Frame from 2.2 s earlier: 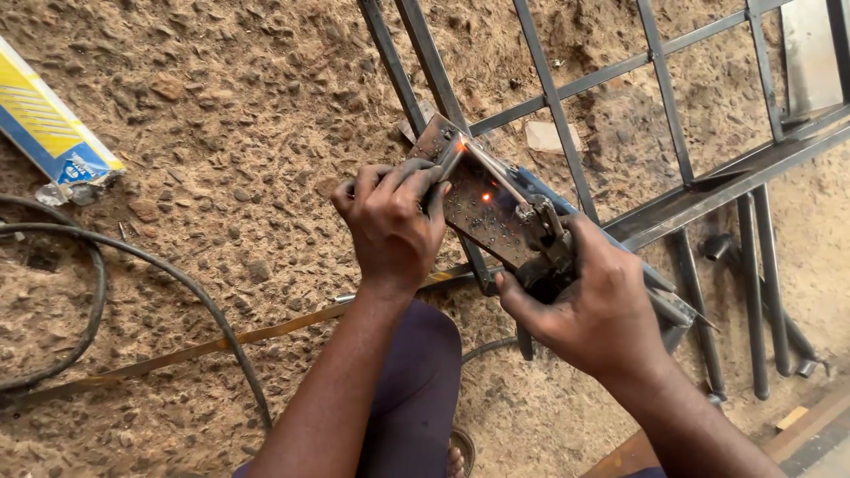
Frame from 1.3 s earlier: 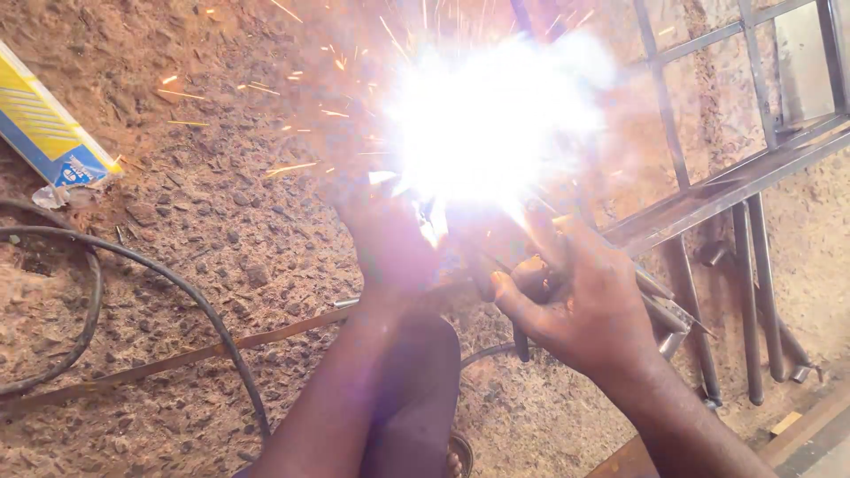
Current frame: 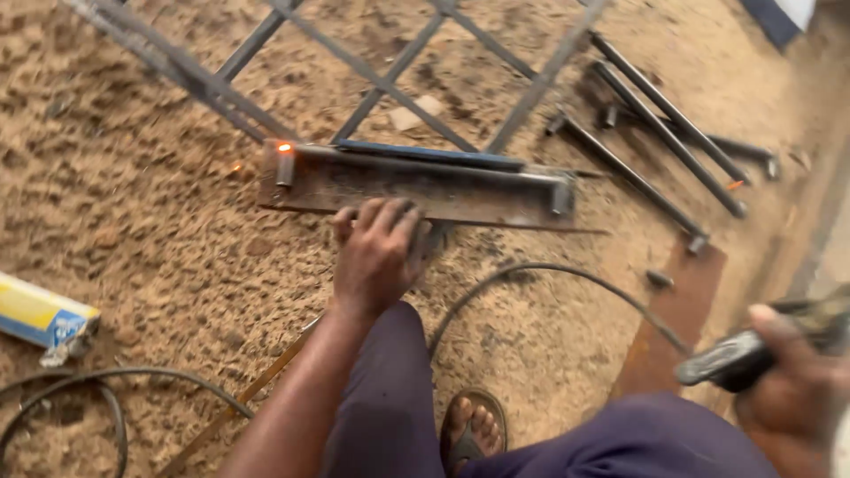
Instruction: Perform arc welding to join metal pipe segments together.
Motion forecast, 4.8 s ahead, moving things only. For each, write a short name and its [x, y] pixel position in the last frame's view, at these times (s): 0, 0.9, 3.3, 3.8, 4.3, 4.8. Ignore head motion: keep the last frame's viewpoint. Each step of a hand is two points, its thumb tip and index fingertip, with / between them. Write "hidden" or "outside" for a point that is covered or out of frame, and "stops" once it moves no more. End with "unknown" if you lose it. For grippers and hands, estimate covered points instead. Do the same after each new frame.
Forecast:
steel pipe with short end sleeves: [422, 165] [421, 152] outside outside [58, 125] [422, 18]
welding electrode holder with rod: [757, 348] [712, 386] hidden hidden [640, 347] [620, 371]
left hand: [418, 223]/[405, 208] [415, 194]/[425, 139] outside outside/[6, 107] outside/[37, 98] [461, 44]/outside
right hand: [771, 324]/[761, 327] [700, 370]/[710, 366] unknown

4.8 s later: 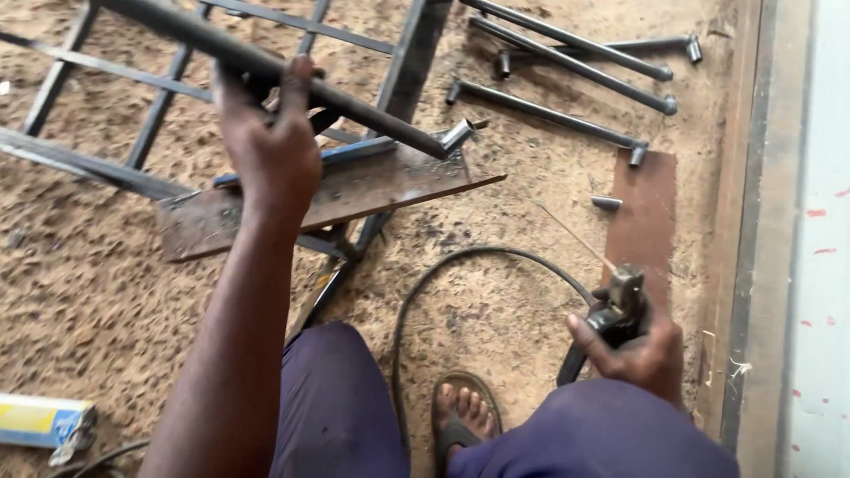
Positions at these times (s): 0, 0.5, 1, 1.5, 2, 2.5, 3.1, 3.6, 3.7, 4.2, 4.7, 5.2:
steel pipe with short end sleeves: [252, 61] [316, 55] [294, 75] [289, 77] [290, 77] [270, 99] [261, 144] [259, 148] [256, 151] [258, 149] [255, 150] [263, 156]
welding electrode holder with rod: [611, 316] [537, 253] [520, 245] [530, 248] [521, 245] [526, 258] [517, 254] [520, 256] [526, 254] [521, 258] [569, 268] [564, 281]
left hand: [300, 68]/[236, 42] [359, 74]/[307, 40] [344, 98]/[304, 72] [337, 93]/[299, 75] [341, 92]/[312, 82] [315, 106]/[287, 98] [305, 138]/[275, 132] [305, 138]/[275, 137] [308, 162]/[273, 138] [306, 141]/[283, 144] [296, 175]/[303, 136] [308, 156]/[273, 149]
right hand: [579, 318]/[603, 303] [502, 267]/[526, 246] [488, 259]/[512, 244] [496, 260]/[519, 242] [488, 258]/[512, 233] [495, 271]/[518, 251] [485, 263]/[508, 242] [488, 267]/[511, 246] [493, 263]/[513, 240] [489, 269]/[512, 248] [538, 275]/[560, 251] [535, 287]/[556, 268]

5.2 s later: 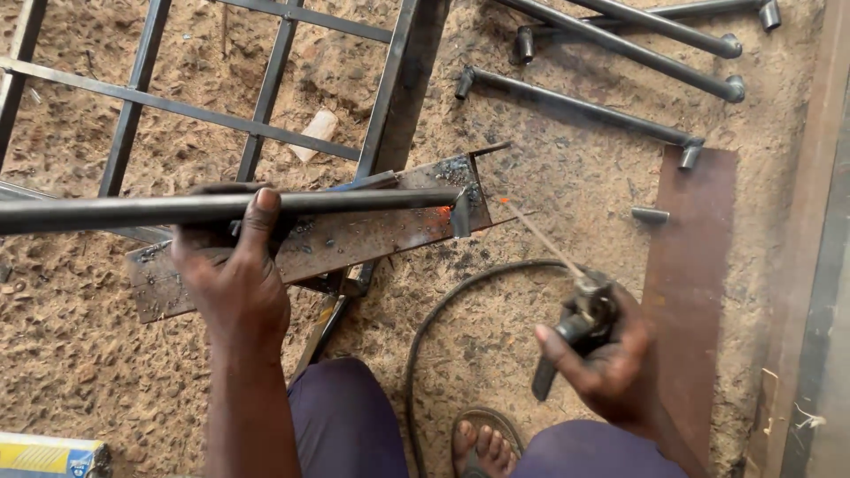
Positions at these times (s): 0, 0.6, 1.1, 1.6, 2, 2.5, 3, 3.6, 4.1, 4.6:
steel pipe with short end sleeves: [212, 208] [217, 224] [218, 229] [220, 227] [218, 230] [216, 236] [220, 236] [225, 234] [229, 239] [296, 317]
welding electrode holder with rod: [582, 323] [535, 275] [536, 273] [539, 275] [534, 278] [528, 285] [526, 287] [525, 286] [565, 296] [618, 339]
left hand: [265, 204]/[228, 192] [251, 220]/[204, 209] [257, 216]/[219, 203] [264, 223]/[228, 201] [263, 221]/[239, 206] [257, 221]/[233, 213] [261, 222]/[235, 209] [263, 225]/[219, 209] [261, 234]/[239, 222] [272, 325]/[275, 319]
right hand: [548, 330]/[572, 305] [500, 293]/[524, 270] [497, 285]/[523, 260] [502, 292]/[527, 260] [499, 291]/[526, 242] [490, 292]/[516, 263] [491, 295]/[518, 270] [488, 296]/[515, 279] [529, 305]/[550, 282] [586, 342]/[602, 320]

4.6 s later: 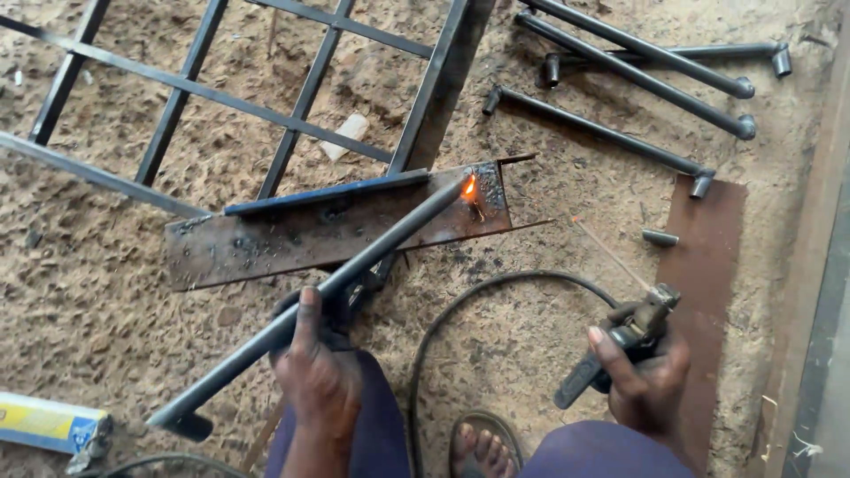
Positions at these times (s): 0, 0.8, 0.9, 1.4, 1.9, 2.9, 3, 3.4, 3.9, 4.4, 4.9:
steel pipe with short end sleeves: [325, 292] [257, 284] [259, 284] [263, 285] [262, 291] [269, 300] [269, 301] [267, 298] [268, 301] [271, 299] [258, 306]
welding electrode holder with rod: [628, 336] [534, 335] [507, 320] [485, 309] [484, 326] [489, 332] [488, 322] [484, 324] [482, 328] [528, 338] [530, 348]
left hand: [304, 296]/[306, 292] [228, 295]/[222, 298] [229, 294]/[223, 296] [231, 295]/[229, 291] [236, 299]/[230, 296] [257, 323]/[248, 312] [248, 317]/[240, 311] [241, 305]/[237, 309] [243, 309]/[236, 309] [242, 306]/[235, 310] [230, 313]/[221, 311]
right hand: [597, 337]/[614, 317] [505, 346]/[523, 324] [478, 335]/[496, 316] [457, 319]/[473, 298] [454, 329]/[465, 299] [462, 337]/[479, 315] [461, 336]/[478, 322] [451, 338]/[473, 313] [450, 342]/[466, 306] [498, 350]/[515, 341] [500, 359]/[520, 348]

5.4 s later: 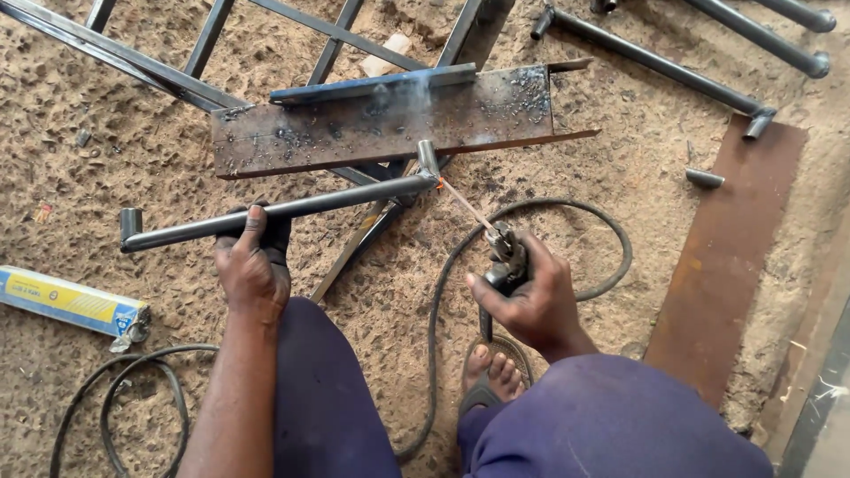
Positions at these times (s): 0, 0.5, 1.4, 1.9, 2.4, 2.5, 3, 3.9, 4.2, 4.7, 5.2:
steel pipe with short end sleeves: [282, 212] [287, 211] [294, 212] [295, 218] [303, 221] [305, 221] [307, 222] [173, 150] [227, 149] [228, 109] [234, 94]
welding electrode holder with rod: [503, 263] [501, 260] [506, 265] [511, 268] [506, 272] [509, 275] [511, 278] [584, 291] [636, 301] [552, 243] [506, 214]
left hand: [255, 211]/[246, 210] [258, 212]/[251, 211] [264, 212]/[260, 219] [262, 223]/[264, 226] [271, 221]/[266, 221] [273, 221]/[268, 222] [274, 221]/[271, 226] [254, 137]/[251, 132] [307, 152]/[333, 143] [317, 136]/[338, 132] [328, 122]/[346, 118]
right hand: [475, 279]/[497, 268] [472, 275]/[491, 254] [476, 282]/[497, 253] [478, 284]/[501, 261] [475, 287]/[494, 272] [476, 287]/[496, 267] [480, 291]/[500, 279] [548, 322]/[626, 266] [589, 315]/[650, 280] [517, 264]/[567, 226] [475, 243]/[518, 197]

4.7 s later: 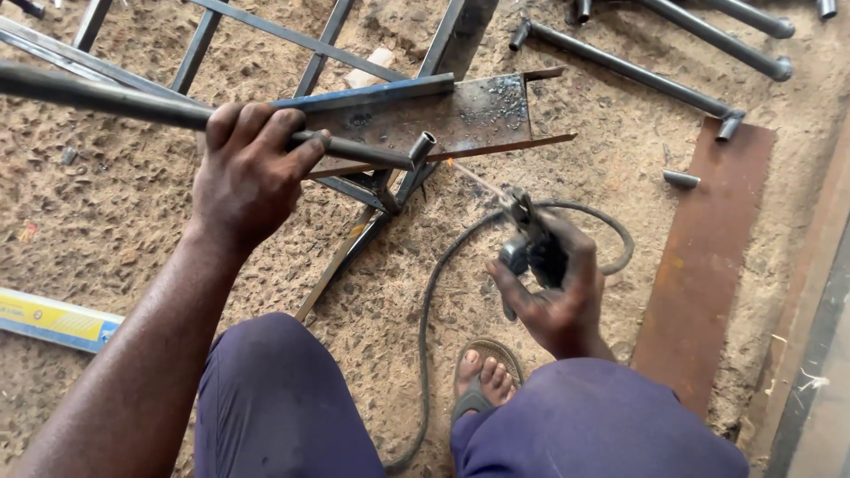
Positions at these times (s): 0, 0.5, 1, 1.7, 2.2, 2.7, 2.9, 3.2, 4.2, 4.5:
steel pipe with short end sleeves: [206, 119] [212, 104] [210, 109] [204, 132] [229, 170] [254, 213] stops
welding electrode holder with rod: [526, 242] [482, 215] [475, 216] [472, 222] [484, 217] [490, 233] [484, 227] stops
left hand: [296, 145]/[317, 141] [306, 131]/[325, 127] [306, 138]/[325, 132] [302, 149]/[320, 144] [299, 166]/[319, 158] [308, 205]/[324, 187] stops
right hand: [494, 264]/[539, 225] [454, 245]/[493, 199] [446, 234]/[480, 189] [445, 240]/[469, 190] [457, 242]/[492, 199] [463, 254]/[498, 212] [459, 253]/[493, 207] stops

